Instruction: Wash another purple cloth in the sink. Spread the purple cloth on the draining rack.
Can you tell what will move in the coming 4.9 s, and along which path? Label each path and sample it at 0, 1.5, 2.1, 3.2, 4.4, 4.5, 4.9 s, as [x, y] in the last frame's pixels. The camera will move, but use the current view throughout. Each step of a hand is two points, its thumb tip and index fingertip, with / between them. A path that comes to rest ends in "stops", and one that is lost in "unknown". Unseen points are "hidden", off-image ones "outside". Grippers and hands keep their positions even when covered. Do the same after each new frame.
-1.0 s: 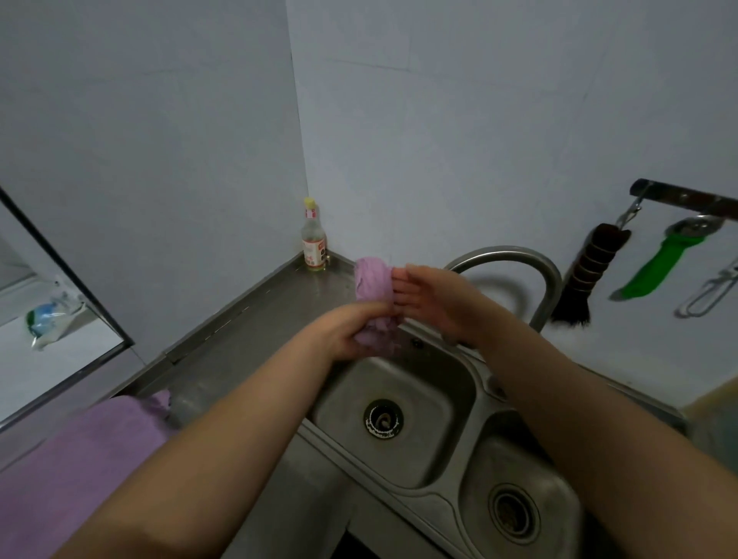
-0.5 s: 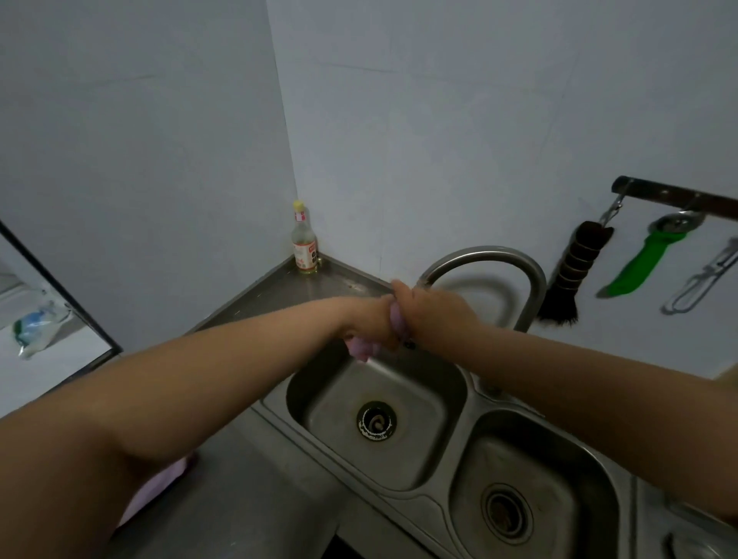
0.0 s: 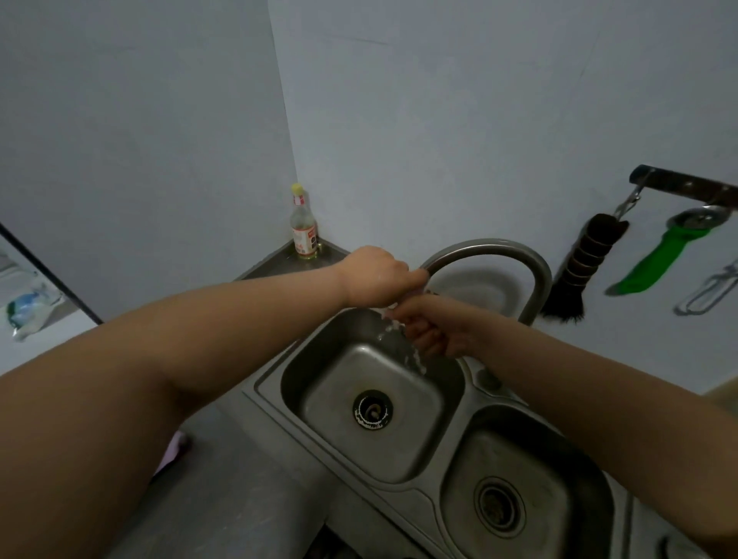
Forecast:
purple cloth: hidden [410, 336] hidden [342, 346] outside outside outside
left hand: [415, 289]/[422, 272] [399, 351]/[394, 338] [422, 296]/[421, 279] [338, 364]/[336, 355] outside outside outside
right hand: [387, 316]/[409, 318] [414, 350]/[414, 341] [394, 330]/[406, 324] [335, 315]/[340, 313] outside outside [29, 331]/[56, 340]

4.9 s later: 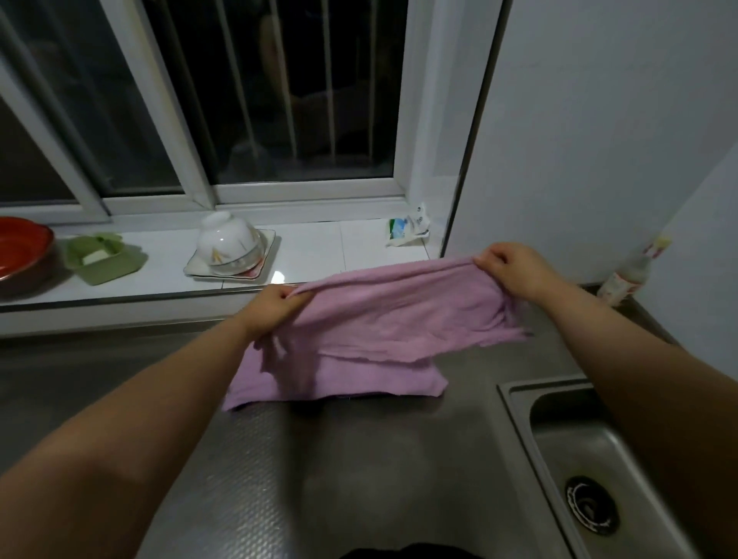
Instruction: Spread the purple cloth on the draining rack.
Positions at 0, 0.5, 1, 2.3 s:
purple cloth: [398, 311] [351, 289] [328, 309] [335, 350]
left hand: [311, 292]/[304, 311] [227, 261]/[234, 271] [217, 246]/[218, 254] [251, 372]/[238, 390]
right hand: [476, 258]/[490, 275] [436, 259]/[441, 269] [418, 224]/[435, 247] [423, 390]/[434, 396]

